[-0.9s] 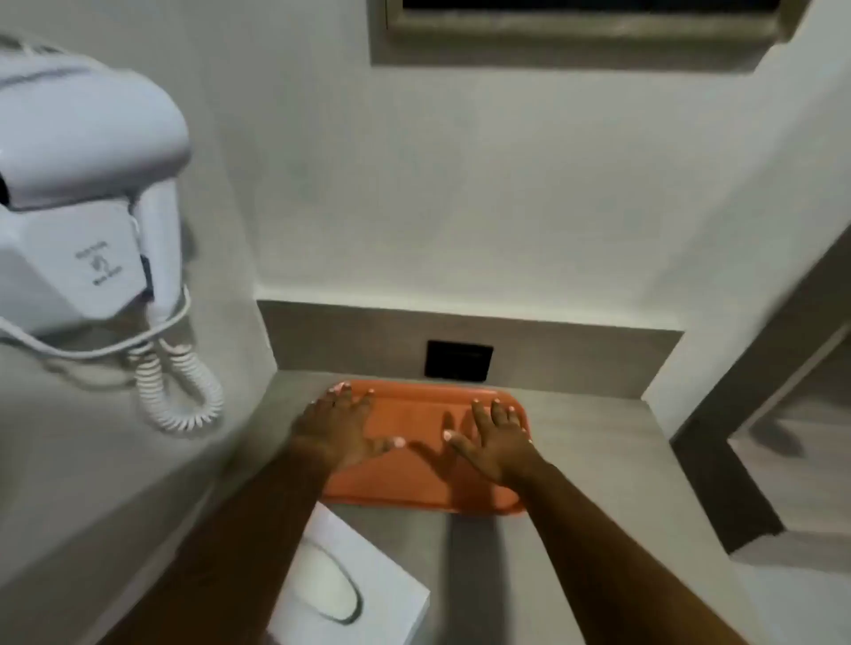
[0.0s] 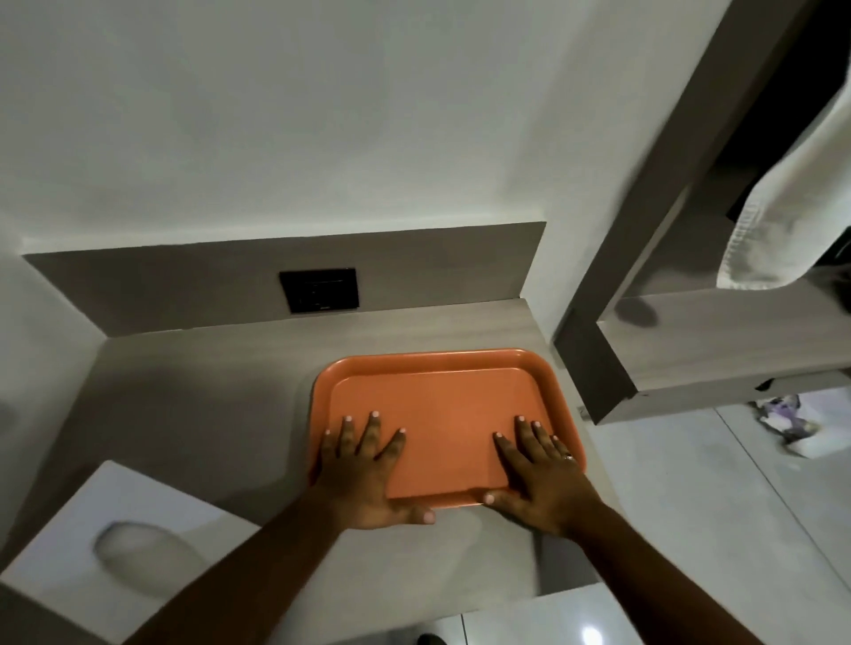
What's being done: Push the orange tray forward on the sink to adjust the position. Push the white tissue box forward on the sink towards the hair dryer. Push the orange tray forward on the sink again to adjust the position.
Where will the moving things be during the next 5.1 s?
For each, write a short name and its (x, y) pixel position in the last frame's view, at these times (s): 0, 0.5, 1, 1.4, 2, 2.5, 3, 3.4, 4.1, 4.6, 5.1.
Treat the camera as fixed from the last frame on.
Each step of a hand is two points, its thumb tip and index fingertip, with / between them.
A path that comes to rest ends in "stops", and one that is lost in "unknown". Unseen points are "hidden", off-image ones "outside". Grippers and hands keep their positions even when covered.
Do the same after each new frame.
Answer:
orange plastic tray: (443, 426) (467, 414) (468, 402) (468, 402) (468, 402) (468, 402) (468, 402) (468, 402) (468, 402) (468, 402) (462, 428)
white tissue box: (146, 559) (146, 559) (146, 559) (157, 562) (173, 509) (168, 509) (152, 503) (97, 487) (77, 466) (66, 481) (66, 481)
left hand: (430, 516)/(400, 425) (467, 503)/(431, 418) (377, 532)/(319, 462) (292, 602)/(181, 554) (201, 629)/(145, 531) (266, 564)/(188, 512) (232, 566)/(175, 507) (155, 557)/(102, 489) (112, 553)/(71, 482) (369, 514)/(349, 426) (449, 538)/(424, 440)
right hand: (488, 494)/(502, 423) (518, 474)/(527, 409) (338, 423)/(357, 360) (103, 542)/(75, 482) (176, 457)/(191, 397) (244, 514)/(180, 438) (201, 514)/(144, 435) (127, 503)/(91, 417) (98, 495)/(115, 396) (415, 458)/(448, 384) (512, 492)/(527, 414)

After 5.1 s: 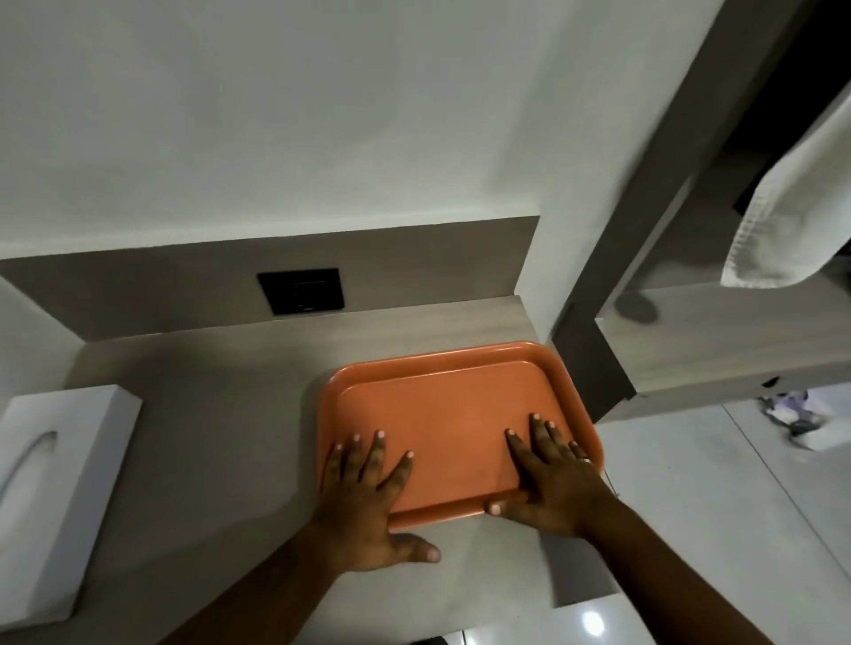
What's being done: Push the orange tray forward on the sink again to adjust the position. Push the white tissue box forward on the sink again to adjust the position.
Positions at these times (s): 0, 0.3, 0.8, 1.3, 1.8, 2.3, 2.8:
orange plastic tray: (453, 431) (452, 427) (440, 367) (446, 360) (456, 344) stops
white tissue box: (33, 495) (33, 495) (33, 495) (33, 495) (33, 495) (51, 488) (72, 461)
left hand: (432, 555)/(409, 449) (439, 531)/(411, 433) (429, 440)/(403, 367) (421, 435)/(396, 363) (118, 573)/(42, 530) (65, 618)/(14, 540) (79, 582)/(51, 487)
right hand: (498, 507)/(518, 421) (490, 503)/(512, 417) (470, 416)/(490, 352) (462, 404)/(483, 347) (94, 507)/(107, 414) (24, 543)/(47, 426) (41, 510)/(62, 393)

